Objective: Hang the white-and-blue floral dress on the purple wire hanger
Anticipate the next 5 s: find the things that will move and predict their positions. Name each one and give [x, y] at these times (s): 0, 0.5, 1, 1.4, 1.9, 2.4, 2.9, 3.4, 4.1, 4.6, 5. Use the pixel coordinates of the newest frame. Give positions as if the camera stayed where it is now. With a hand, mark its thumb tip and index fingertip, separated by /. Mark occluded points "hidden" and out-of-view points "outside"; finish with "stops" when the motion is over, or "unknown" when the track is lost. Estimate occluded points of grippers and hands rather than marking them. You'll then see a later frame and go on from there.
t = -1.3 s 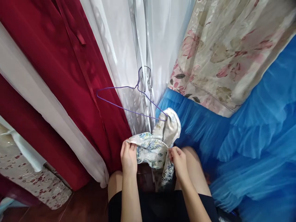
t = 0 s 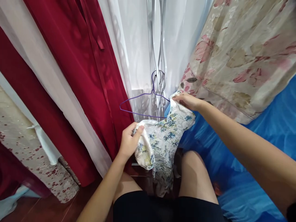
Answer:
white-and-blue floral dress: [162, 139] [163, 139] [157, 133] [156, 132] [118, 175] [155, 136] [160, 136] [166, 146] [159, 140] [159, 144] [165, 138]
purple wire hanger: [150, 104] [150, 104] [150, 104] [152, 91] [110, 122] [185, 104] [172, 98] [168, 103] stops
left hand: [142, 127]/[142, 132] [126, 130]/[127, 131] [128, 100]/[125, 101] [129, 102]/[128, 100] [126, 96]/[135, 110] unknown
right hand: [178, 96]/[177, 101] [173, 104]/[173, 105] [171, 104]/[166, 108] [190, 99]/[188, 102] [168, 146]/[160, 117] [202, 129]/[207, 123] [205, 121]/[208, 111] [204, 125]/[205, 110] [166, 161]/[173, 168] [173, 158]/[176, 169] [178, 160]/[178, 169]

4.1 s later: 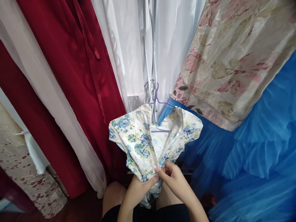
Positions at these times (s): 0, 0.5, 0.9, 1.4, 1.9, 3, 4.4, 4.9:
white-and-blue floral dress: [150, 147] [151, 151] [157, 145] [152, 145] [154, 146] [159, 140] [178, 196] [148, 151]
left hand: [157, 176]/[153, 158] [135, 161]/[130, 156] [166, 173]/[167, 165] [164, 174]/[165, 179] [166, 180]/[166, 184] [118, 125]/[119, 128] [139, 182]/[133, 181] [116, 121]/[120, 119]
right hand: [156, 169]/[163, 176] [164, 166]/[166, 177] [168, 167]/[168, 177] [166, 160]/[162, 167] [163, 116]/[159, 120] [157, 144]/[153, 149] [206, 191]/[203, 187] [169, 130]/[173, 138]

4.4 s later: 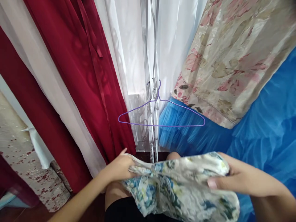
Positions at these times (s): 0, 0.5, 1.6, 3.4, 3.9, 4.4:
white-and-blue floral dress: [178, 188] [149, 147] [167, 145] hidden hidden [145, 153]
purple wire hanger: [160, 112] [160, 112] [160, 112] hidden hidden [152, 110]
left hand: [141, 176]/[135, 175] [119, 118]/[122, 116] [126, 113]/[124, 114] unknown
right hand: [205, 181]/[202, 179] [170, 127]/[174, 135] [198, 112]/[195, 117] unknown

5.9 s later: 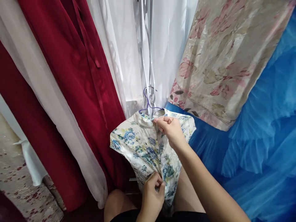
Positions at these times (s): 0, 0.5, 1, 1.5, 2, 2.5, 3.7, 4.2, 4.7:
white-and-blue floral dress: [150, 148] [150, 155] [147, 140] [164, 163] [172, 189] [188, 180] [155, 155] [148, 142] [153, 147]
left hand: [163, 181]/[162, 186] [156, 122]/[156, 122] [103, 127]/[105, 133] [136, 157]/[140, 156] [166, 162]/[167, 164] [165, 199]/[160, 198] [120, 152]/[120, 155] [110, 115]/[114, 112] [126, 109]/[124, 104]
right hand: [154, 120]/[158, 128] [156, 122]/[159, 128] [149, 146]/[152, 152] [181, 166]/[180, 171] [180, 180]/[167, 178] [202, 152]/[205, 153] [167, 119]/[168, 121] [166, 120]/[161, 121] [174, 125]/[170, 129]

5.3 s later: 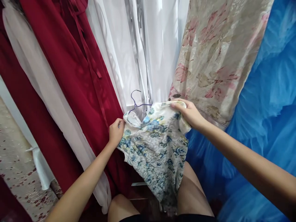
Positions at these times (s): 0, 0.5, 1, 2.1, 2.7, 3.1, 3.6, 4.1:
white-and-blue floral dress: [156, 148] [99, 185] [153, 152] [153, 157] [155, 149] [155, 151] [156, 155] [162, 151]
purple wire hanger: [138, 108] [113, 137] [160, 112] [154, 117] stops
right hand: [171, 108]/[168, 108] [155, 157]/[149, 127] [184, 131]/[185, 117] [160, 167]/[163, 180] [162, 145]/[161, 155] [158, 118]/[155, 124] [155, 132]/[155, 140] [171, 149]/[172, 155]

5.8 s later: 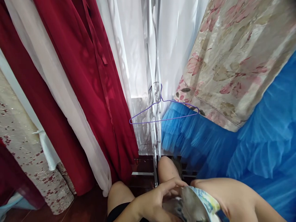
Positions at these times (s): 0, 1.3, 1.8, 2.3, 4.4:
white-and-blue floral dress: [194, 205] [160, 149] [167, 147] [159, 151] hidden
left hand: outside/[191, 197] [143, 115]/[144, 112] [131, 111]/[133, 112] [124, 124]/[124, 121] unknown
right hand: outside [184, 123]/[184, 116] [195, 109]/[188, 121] [194, 118]/[186, 122] outside/[166, 208]

